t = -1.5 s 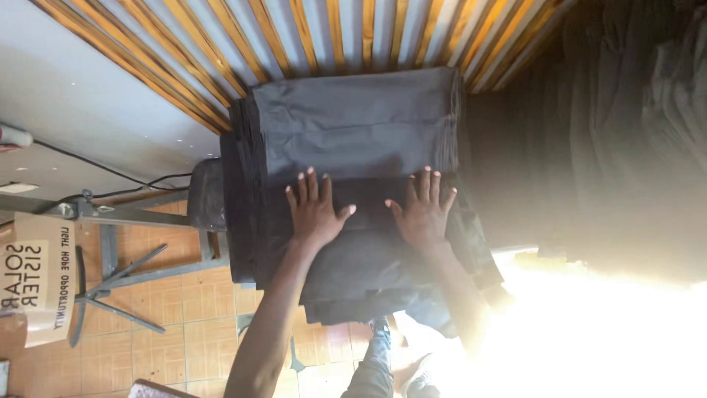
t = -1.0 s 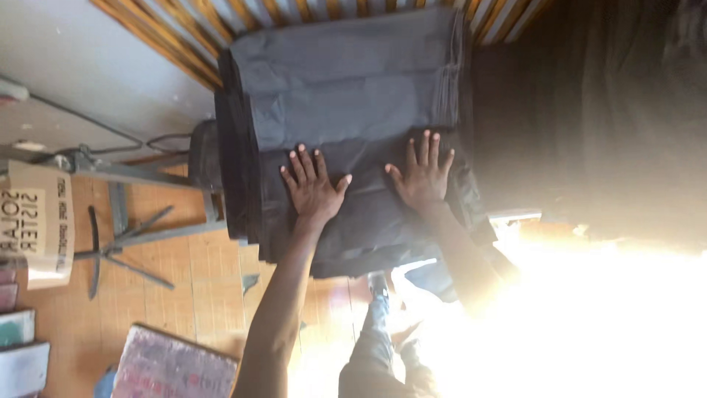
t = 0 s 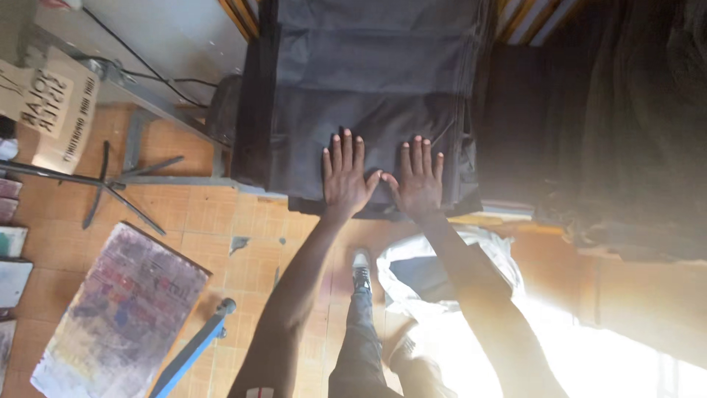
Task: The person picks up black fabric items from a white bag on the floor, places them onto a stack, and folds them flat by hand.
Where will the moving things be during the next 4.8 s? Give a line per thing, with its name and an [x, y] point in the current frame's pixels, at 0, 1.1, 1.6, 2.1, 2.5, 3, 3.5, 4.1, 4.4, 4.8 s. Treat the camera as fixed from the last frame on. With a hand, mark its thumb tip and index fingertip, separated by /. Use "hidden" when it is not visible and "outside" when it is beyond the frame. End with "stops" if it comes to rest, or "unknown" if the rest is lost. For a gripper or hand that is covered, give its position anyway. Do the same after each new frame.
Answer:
black fabric bag: [425, 276] [425, 276] [425, 276] [425, 276] [425, 276] [441, 272] [425, 274] [437, 272] [447, 288] [438, 291]
left hand: [381, 172]/[359, 138] [406, 232]/[401, 209] [438, 275]/[443, 266] [430, 283]/[430, 277] [429, 278]/[428, 271] [423, 275]/[422, 274] [448, 273]/[449, 269] [434, 275]/[446, 271] [436, 285]/[441, 273] [435, 267]/[431, 266]
right hand: [381, 170]/[405, 142] [413, 239]/[415, 219] [464, 266]/[462, 262] [435, 280]/[437, 278] [431, 287]/[433, 275] [434, 277]/[433, 274] [447, 273]/[445, 268] [449, 263]/[448, 266] [446, 271]/[445, 268] [449, 284]/[455, 272]

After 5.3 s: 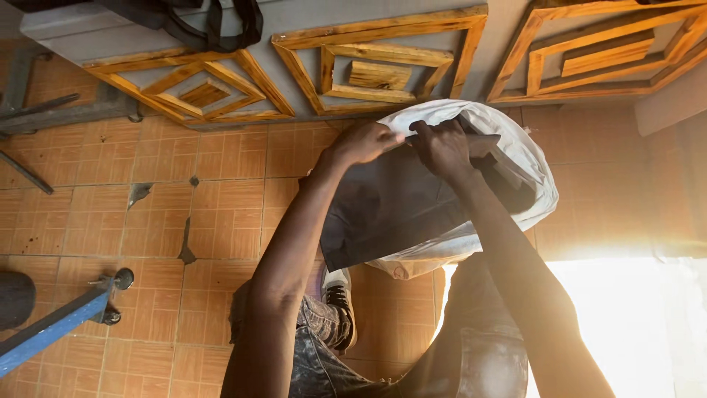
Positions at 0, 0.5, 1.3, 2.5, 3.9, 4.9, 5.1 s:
black fabric bag: [395, 199] [398, 198] [381, 187] hidden hidden outside outside
left hand: [399, 136]/[385, 146] [387, 165]/[402, 120] [376, 137]/[373, 137] outside unknown
right hand: [416, 138]/[415, 129] [411, 134]/[408, 133] [416, 139]/[419, 137] outside unknown

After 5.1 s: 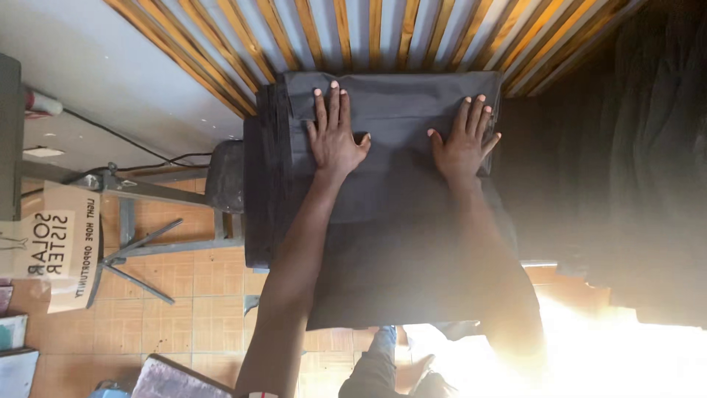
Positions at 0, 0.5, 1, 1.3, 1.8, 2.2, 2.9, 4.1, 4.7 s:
black fabric bag: [398, 199] [393, 186] [393, 186] [393, 186] [393, 186] [388, 185] [380, 175] [386, 179] [374, 161]
left hand: [367, 137]/[345, 91] [370, 129]/[347, 92] [372, 122]/[347, 91] [377, 146]/[356, 108] [449, 313]/[437, 239] [430, 263]/[436, 240] [375, 208]/[372, 203] [413, 239]/[407, 227] [371, 218]/[361, 212]
right hand: [431, 130]/[467, 99] [418, 127]/[458, 108] [418, 127]/[455, 107] [422, 151]/[453, 117] [437, 250]/[457, 221] [490, 234]/[499, 211] [495, 254]/[482, 244] [449, 260]/[475, 238] [461, 238]/[461, 239]

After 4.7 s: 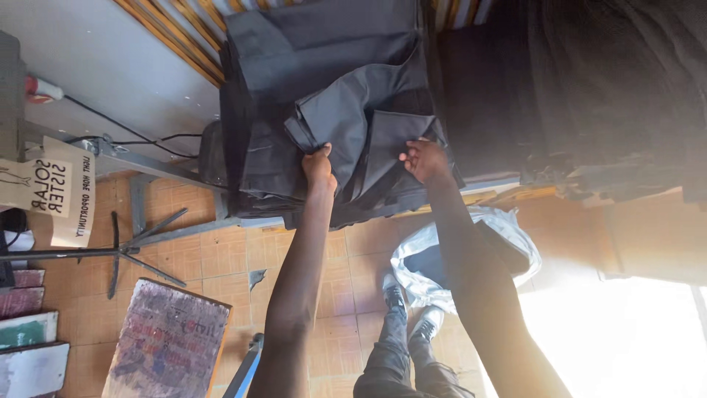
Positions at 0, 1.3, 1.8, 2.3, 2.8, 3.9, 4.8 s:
left hand: [329, 142]/[321, 140] [358, 134]/[349, 127] [359, 130]/[350, 123] [399, 150]/[372, 106] [378, 133]/[358, 124] [333, 158]/[312, 138] [396, 226]/[370, 202]
right hand: [409, 142]/[408, 142] [421, 128]/[427, 106] [412, 135]/[416, 137] [406, 133]/[400, 136] [408, 151]/[422, 149] [390, 156]/[415, 134] [449, 208]/[474, 188]

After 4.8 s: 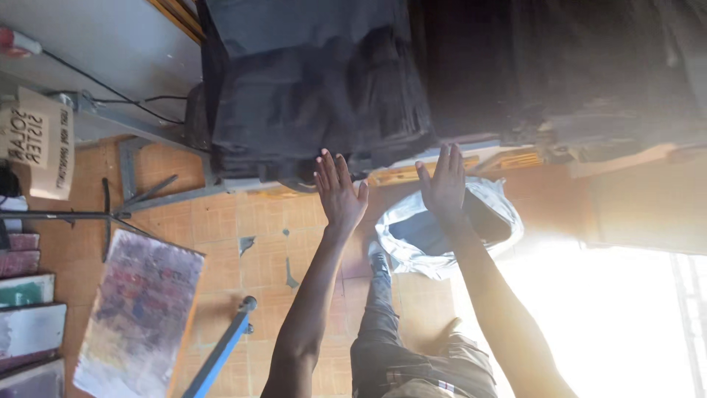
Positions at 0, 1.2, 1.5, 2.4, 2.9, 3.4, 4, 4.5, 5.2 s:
black fabric bag: [436, 229] [436, 229] [436, 229] [461, 264] [464, 275] [468, 268] [470, 263] [472, 277] [457, 276]
left hand: [367, 183]/[340, 157] [422, 239]/[424, 227] [411, 239]/[413, 226] [418, 227]/[415, 225] [444, 233]/[421, 221] [437, 225]/[435, 223] [434, 218]/[433, 219] [437, 222]/[432, 223] [426, 224]/[426, 216]
right hand: [417, 163]/[444, 145] [428, 238]/[431, 231] [426, 218]/[425, 221] [444, 235]/[441, 237] [432, 237]/[434, 232] [430, 242]/[443, 229] [451, 229]/[446, 228] [464, 242]/[466, 228] [446, 220]/[449, 215]

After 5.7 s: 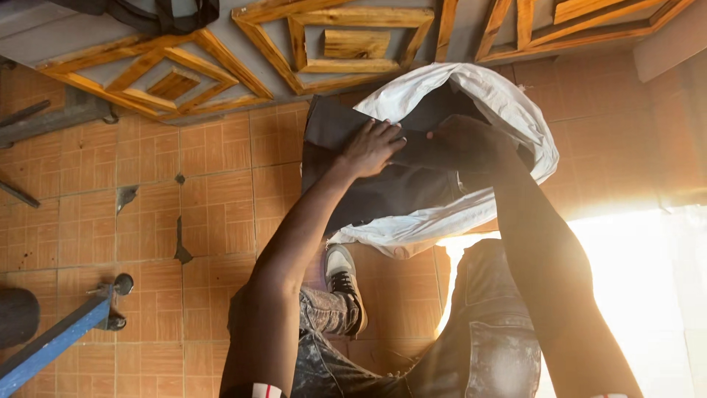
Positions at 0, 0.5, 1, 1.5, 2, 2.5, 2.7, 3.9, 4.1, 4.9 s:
black fabric bag: [392, 166] [398, 158] [386, 154] [357, 106] outside hidden hidden outside outside outside
left hand: [388, 161]/[402, 143] [390, 117]/[380, 118] [345, 100]/[335, 114] [283, 21]/[276, 48] unknown
right hand: [436, 127]/[447, 125] [419, 135]/[423, 93] [417, 103]/[417, 83] [392, 30]/[396, 11] unknown

